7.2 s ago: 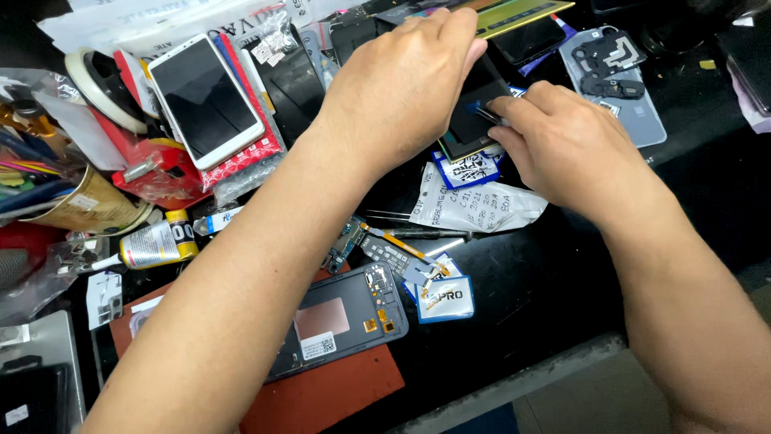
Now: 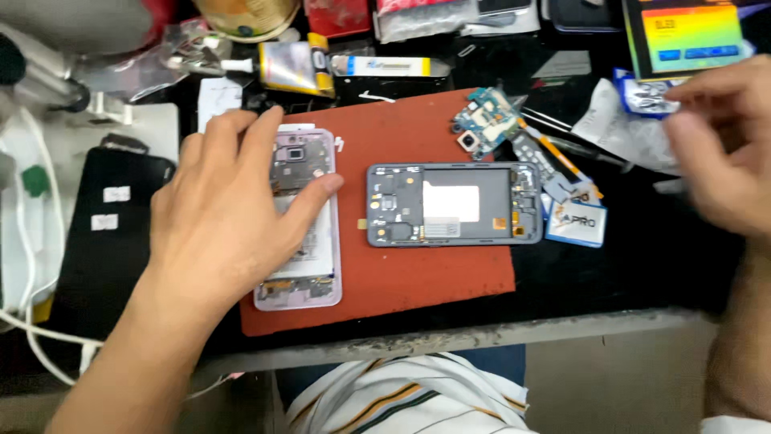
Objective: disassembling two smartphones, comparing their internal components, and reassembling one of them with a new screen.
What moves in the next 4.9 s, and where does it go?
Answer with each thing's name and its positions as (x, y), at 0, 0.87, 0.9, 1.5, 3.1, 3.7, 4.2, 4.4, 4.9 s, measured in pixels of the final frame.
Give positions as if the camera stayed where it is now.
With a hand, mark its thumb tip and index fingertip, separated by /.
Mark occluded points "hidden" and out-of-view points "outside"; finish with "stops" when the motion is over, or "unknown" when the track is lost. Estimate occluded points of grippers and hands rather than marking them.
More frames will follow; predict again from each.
dark gray phone screen frame: (454, 205) (448, 211) (448, 211) (446, 243) (314, 250) stops
lavender phone chassis with battery: (307, 223) (307, 223) (307, 223) (307, 223) (286, 225) (285, 226) (238, 210) (242, 214) (237, 217)
metal tweezers: hidden (551, 219) (551, 219) (528, 309) (632, 192) (371, 278) (346, 280) (354, 273) (352, 270)
left hand: (330, 179)/(275, 109) (344, 173)/(271, 130) (340, 171)/(269, 127) (444, 317)/(464, 308) (316, 235)/(237, 183) (274, 200)/(263, 186) (171, 188)/(265, 165) (171, 187)/(292, 164) (170, 187)/(292, 158)

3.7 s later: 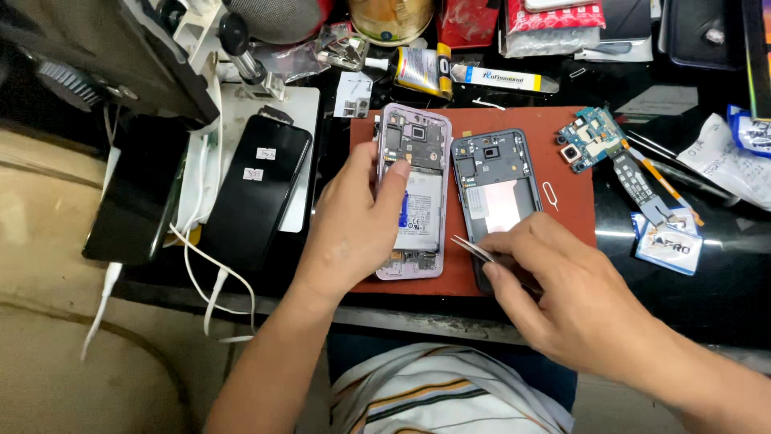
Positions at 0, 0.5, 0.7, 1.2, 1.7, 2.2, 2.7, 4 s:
lavender phone chassis with battery: (413, 193) (389, 169) (394, 173) (392, 173) (392, 175) (411, 181) (390, 176) (396, 167)
metal tweezers: (477, 252) (462, 245) (464, 243) (460, 242) (460, 245) (470, 250) (457, 247) (471, 228)
left hand: (407, 170)/(392, 160) (336, 146)/(408, 140) (340, 144)/(434, 141) (342, 143)/(437, 136) (341, 145)/(442, 143) (366, 152)/(445, 142) (336, 151)/(444, 154) (346, 172)/(432, 136)
right hand: (494, 274)/(483, 251) (473, 266)/(470, 258) (472, 263)/(469, 247) (466, 261)/(460, 247) (470, 262)/(463, 255) (475, 262)/(467, 255) (460, 263)/(460, 256) (426, 234)/(424, 182)

